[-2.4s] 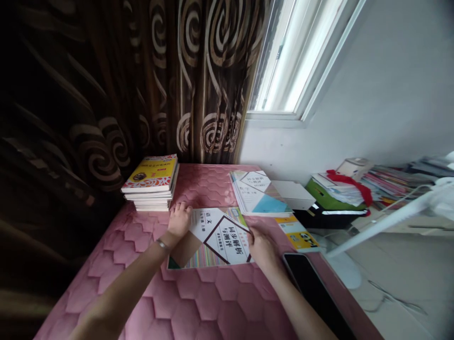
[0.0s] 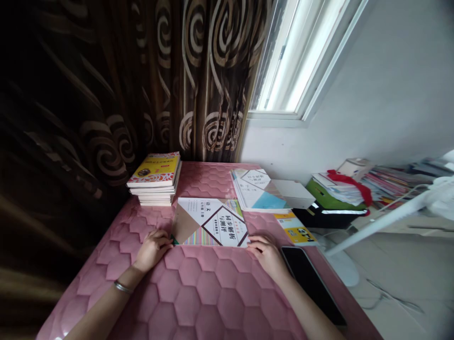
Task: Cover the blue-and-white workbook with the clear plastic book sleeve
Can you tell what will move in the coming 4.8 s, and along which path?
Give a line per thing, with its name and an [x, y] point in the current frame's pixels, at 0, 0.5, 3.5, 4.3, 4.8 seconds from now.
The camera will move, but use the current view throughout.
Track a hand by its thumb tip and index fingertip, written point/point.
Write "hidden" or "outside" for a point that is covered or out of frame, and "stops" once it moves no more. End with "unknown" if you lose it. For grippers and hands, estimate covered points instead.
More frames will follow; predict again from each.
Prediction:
left hand: [172, 243]/[172, 245] [202, 245]/[204, 241] [188, 218]/[188, 216] unknown
right hand: [250, 245]/[245, 248] [229, 210]/[224, 203] [202, 246]/[198, 240] [207, 244]/[203, 242] [212, 247]/[207, 243]

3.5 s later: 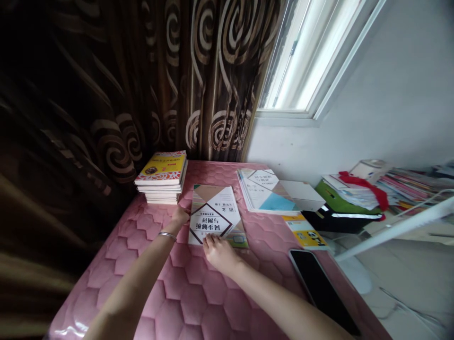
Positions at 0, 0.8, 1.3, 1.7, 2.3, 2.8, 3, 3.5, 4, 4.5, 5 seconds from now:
right hand: [208, 245]/[204, 239] [213, 244]/[209, 241] [218, 246]/[213, 242] [219, 247]/[213, 242] [216, 248]/[212, 244] [210, 248]/[207, 246] [211, 249]/[209, 248] [245, 222]/[246, 224] [238, 228]/[237, 224] [240, 234]/[230, 225] [232, 236]/[232, 224]

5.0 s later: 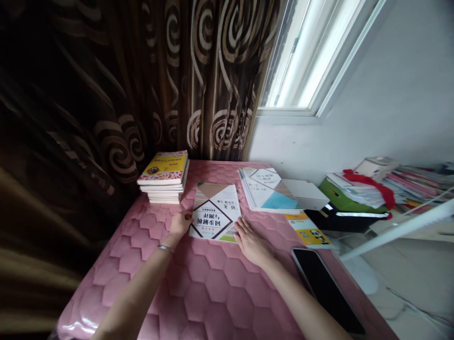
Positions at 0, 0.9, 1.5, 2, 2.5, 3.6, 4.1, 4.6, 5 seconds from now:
tan-and-white workbook: [216, 210] [216, 209] [217, 209] [217, 209] [217, 210] [221, 227] [220, 217] [216, 218] [216, 219]
left hand: [192, 220]/[193, 215] [199, 238]/[201, 240] [192, 233]/[194, 234] [190, 226]/[191, 230] unknown
right hand: [235, 234]/[234, 223] [234, 242]/[229, 241] [244, 237]/[242, 242] [241, 222]/[240, 225] [243, 222]/[237, 216] unknown

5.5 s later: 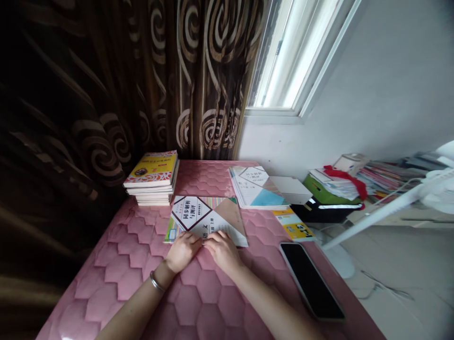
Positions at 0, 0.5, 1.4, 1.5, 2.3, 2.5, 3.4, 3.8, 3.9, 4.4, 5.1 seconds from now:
tan-and-white workbook: [206, 219] [206, 220] [206, 220] [206, 220] [209, 223] [209, 224] [215, 230] [209, 220] stops
left hand: [200, 245]/[201, 244] [172, 243]/[172, 247] [168, 242]/[167, 248] [170, 242]/[169, 248] [222, 248]/[219, 252] [223, 250]/[219, 254] [188, 239]/[188, 240] [181, 222]/[182, 225] [179, 221]/[183, 223] [180, 228]/[179, 219] [184, 234]/[180, 237]
right hand: [205, 246]/[203, 248] [241, 246]/[237, 248] [246, 244]/[246, 250] [242, 235]/[243, 241] [212, 198]/[213, 199] [211, 199]/[213, 200] [234, 224]/[239, 231] [229, 220]/[232, 227] [228, 218]/[231, 225] [233, 223]/[231, 221] [236, 241]/[236, 242]

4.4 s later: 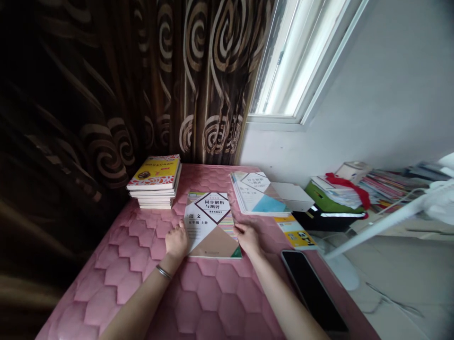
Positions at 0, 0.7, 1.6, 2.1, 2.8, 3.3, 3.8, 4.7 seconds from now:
tan-and-white workbook: [210, 222] [208, 222] [209, 228] [235, 195] [262, 190] [258, 189] [243, 196] [245, 198]
blue-and-white workbook stack: [258, 193] [258, 193] [258, 193] [258, 193] [258, 193] [258, 192] [244, 199] [246, 201]
left hand: [181, 232]/[180, 223] [185, 238]/[181, 241] [189, 245]/[187, 249] [221, 216]/[216, 220] [241, 199]/[240, 201] [249, 196]/[244, 196] [228, 219]/[222, 206] [224, 221]/[226, 213]
right hand: [235, 229]/[232, 226] [237, 247]/[237, 248] [234, 244]/[234, 256] [265, 214]/[262, 217] [288, 203]/[283, 205] [281, 206]/[278, 205] [264, 215]/[259, 206] [265, 225]/[263, 220]

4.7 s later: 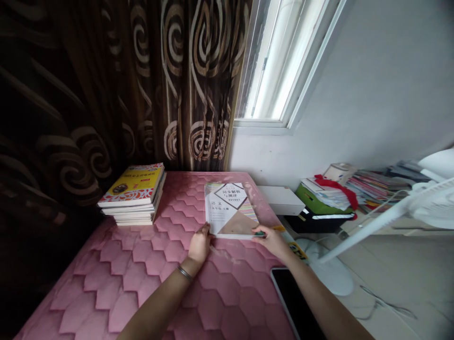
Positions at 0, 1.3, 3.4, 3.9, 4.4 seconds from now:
stack of books with yellow cover: [134, 189] [134, 189] [177, 203] stops
left hand: [210, 236]/[213, 227] [92, 205]/[95, 212] unknown
right hand: [253, 238]/[252, 232] [158, 191]/[159, 199] [188, 212]/[190, 211] [188, 212]/[188, 209] [194, 213]/[192, 213]

